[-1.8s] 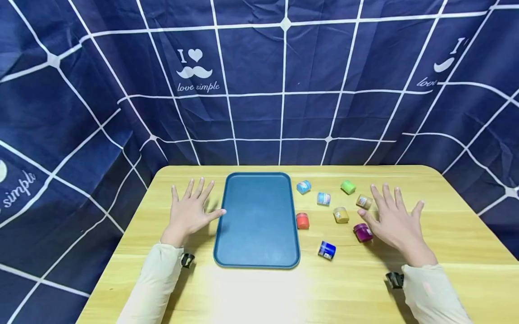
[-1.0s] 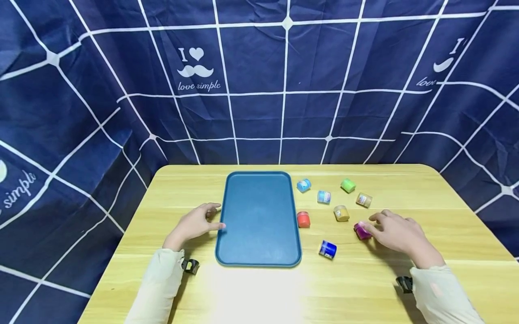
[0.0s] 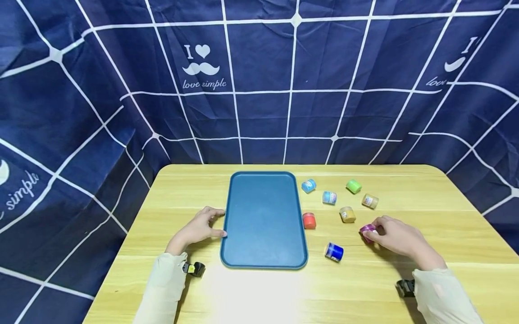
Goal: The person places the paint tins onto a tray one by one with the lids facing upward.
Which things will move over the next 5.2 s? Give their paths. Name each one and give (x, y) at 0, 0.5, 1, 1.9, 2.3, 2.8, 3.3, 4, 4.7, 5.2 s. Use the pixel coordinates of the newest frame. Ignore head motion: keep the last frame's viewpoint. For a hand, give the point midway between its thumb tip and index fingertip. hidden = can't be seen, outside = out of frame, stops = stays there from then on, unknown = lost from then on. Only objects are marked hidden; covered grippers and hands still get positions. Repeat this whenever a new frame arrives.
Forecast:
magenta paint tin: (368, 233) (367, 225) (345, 217) (302, 236) (297, 243) (295, 246) stops
right hand: (377, 232) (374, 226) (354, 219) (312, 239) (307, 247) (308, 247) (327, 241) (340, 255) stops

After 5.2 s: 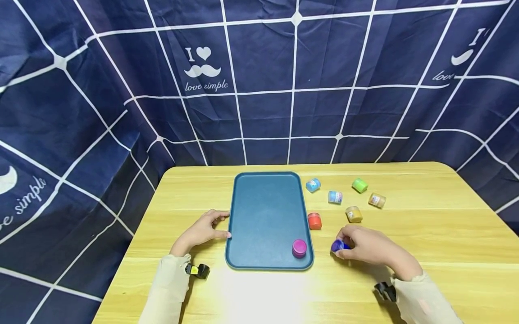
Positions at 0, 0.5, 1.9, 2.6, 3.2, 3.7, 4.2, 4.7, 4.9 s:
dark blue paint tin: (340, 248) (329, 236) (281, 240) (277, 246) stops
right hand: (346, 253) (337, 240) (291, 243) (286, 248) (287, 247) (312, 221) (348, 204) (360, 204) (362, 208)

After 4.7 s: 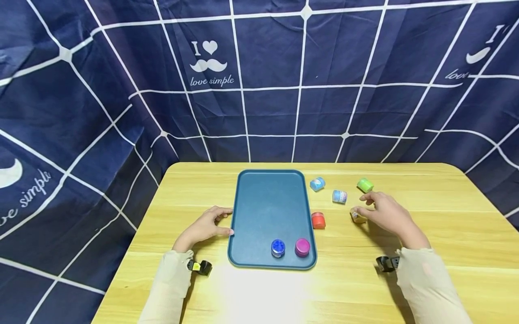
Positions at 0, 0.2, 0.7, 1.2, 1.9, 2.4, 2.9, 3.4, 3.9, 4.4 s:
yellow paint tin: (358, 214) (358, 214) (358, 215) (356, 214) (357, 214) (351, 208) (338, 208) (316, 213) (297, 220) (278, 229)
right hand: (366, 204) (367, 208) (367, 214) (366, 216) (365, 214) (359, 209) (347, 208) (326, 216) (307, 224) (287, 233)

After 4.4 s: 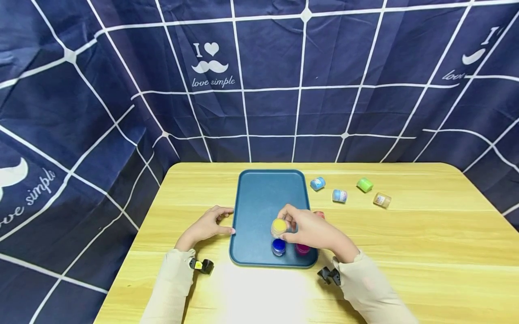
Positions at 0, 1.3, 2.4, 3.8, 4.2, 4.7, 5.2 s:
yellow paint tin: (280, 228) (256, 245) stops
right hand: (288, 232) (264, 247) (295, 216) (329, 222) stops

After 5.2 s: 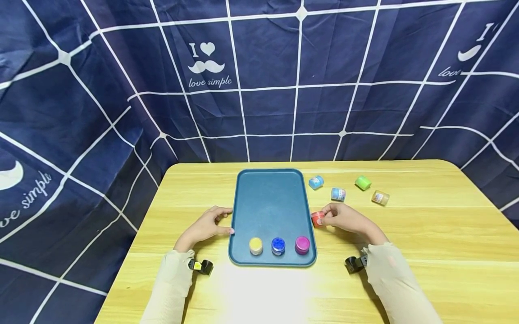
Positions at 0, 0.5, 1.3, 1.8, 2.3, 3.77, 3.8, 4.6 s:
red paint tin: (318, 219) (320, 219) (311, 214) (305, 218) (301, 220) stops
right hand: (329, 220) (330, 220) (320, 215) (314, 219) (310, 221) (341, 191) (342, 191) (341, 195)

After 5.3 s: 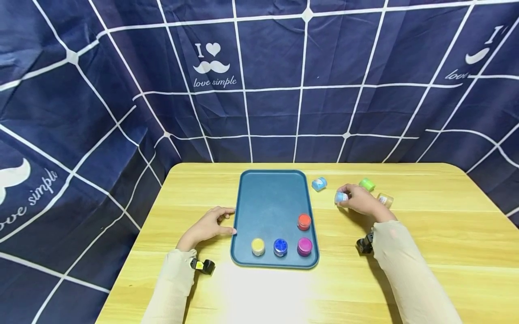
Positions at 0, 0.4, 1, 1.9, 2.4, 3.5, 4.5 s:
light blue paint tin: (341, 198) (339, 195) (328, 191) (306, 197) (296, 206) (283, 219) (280, 221)
right hand: (347, 199) (346, 196) (336, 193) (315, 199) (306, 208) (294, 220) (291, 220)

